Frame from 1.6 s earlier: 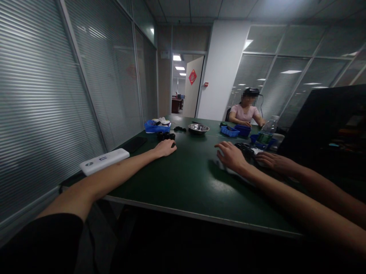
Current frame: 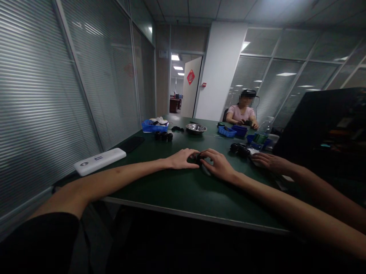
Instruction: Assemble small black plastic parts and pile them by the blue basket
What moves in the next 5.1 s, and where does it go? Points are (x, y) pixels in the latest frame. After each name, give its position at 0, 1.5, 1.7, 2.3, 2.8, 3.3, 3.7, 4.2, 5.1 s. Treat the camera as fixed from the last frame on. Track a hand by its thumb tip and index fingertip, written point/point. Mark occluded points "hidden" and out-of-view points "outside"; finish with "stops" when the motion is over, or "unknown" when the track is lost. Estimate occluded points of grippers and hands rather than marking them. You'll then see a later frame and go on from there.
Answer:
left hand: (197, 166)/(199, 154) (199, 167)/(200, 161) stops

